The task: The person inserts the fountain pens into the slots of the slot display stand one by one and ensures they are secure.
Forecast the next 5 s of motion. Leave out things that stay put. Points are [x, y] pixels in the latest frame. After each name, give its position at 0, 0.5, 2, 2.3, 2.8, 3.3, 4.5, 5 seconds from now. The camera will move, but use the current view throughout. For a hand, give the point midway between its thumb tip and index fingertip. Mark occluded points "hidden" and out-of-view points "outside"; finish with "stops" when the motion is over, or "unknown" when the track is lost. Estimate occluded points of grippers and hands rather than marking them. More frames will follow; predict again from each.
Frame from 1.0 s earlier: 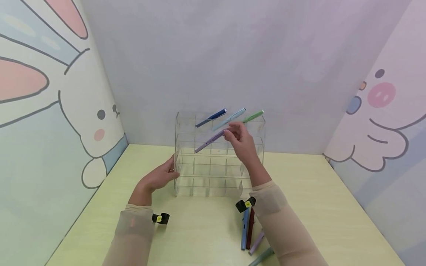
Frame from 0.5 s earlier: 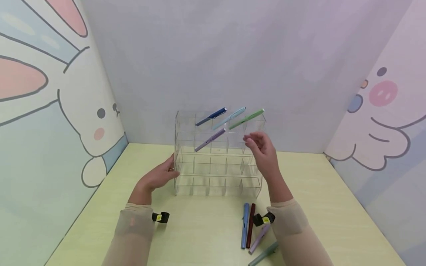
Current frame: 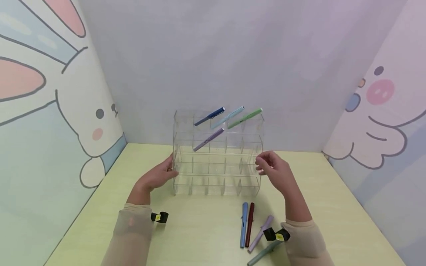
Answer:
medium blue fountain pen: [244, 225] [244, 225] [245, 213] [237, 195] [242, 162] [248, 143] [227, 140] [226, 141]
right hand: [257, 161] [243, 199] [237, 197] [240, 181] [259, 154] [269, 137] [244, 131] [239, 132]

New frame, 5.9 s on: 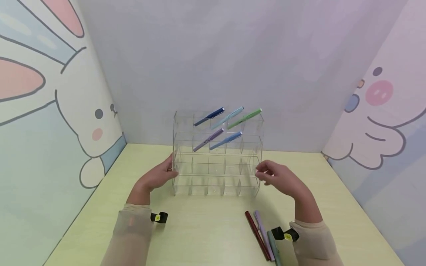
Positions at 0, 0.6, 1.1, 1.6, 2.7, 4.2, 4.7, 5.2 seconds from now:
dark red fountain pen: [257, 236] [257, 236] [257, 236] [254, 228] [248, 209] [250, 138] [242, 141] [243, 141]
right hand: [257, 174] [245, 204] [248, 215] [243, 212] [242, 190] [269, 130] [258, 135] [266, 137]

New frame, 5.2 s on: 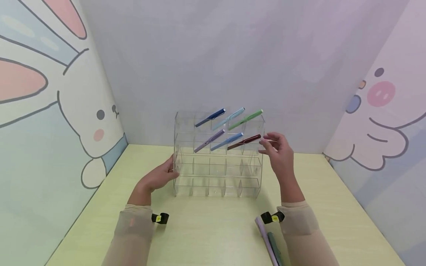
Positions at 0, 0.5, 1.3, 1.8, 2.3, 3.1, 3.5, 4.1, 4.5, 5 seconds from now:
pale lavender fountain pen: [266, 241] [266, 241] [266, 241] [265, 236] [258, 219] [236, 173] [230, 157] [219, 157] [214, 161] [209, 163]
right hand: [267, 138] [267, 164] [257, 219] [258, 219] [250, 208] [247, 162] [245, 149] [231, 150] [225, 154] [219, 158]

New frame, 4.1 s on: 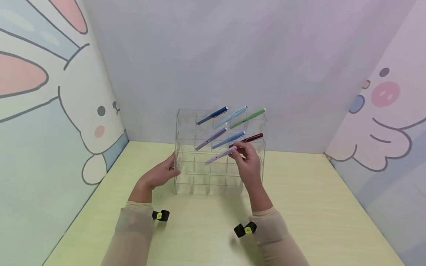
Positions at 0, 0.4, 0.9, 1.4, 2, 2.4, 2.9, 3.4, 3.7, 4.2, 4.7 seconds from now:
pale lavender fountain pen: [221, 155] [215, 159] [210, 162] stops
gray-green fountain pen: [278, 254] [278, 254] [278, 254] [278, 254] [278, 254] [278, 254] [277, 256] [280, 254] [268, 239] [252, 217] [250, 190]
right hand: [233, 149] [227, 153] [220, 156] [242, 151] [261, 191] [273, 220] [275, 236] [274, 235] [268, 217] [263, 204] [258, 180]

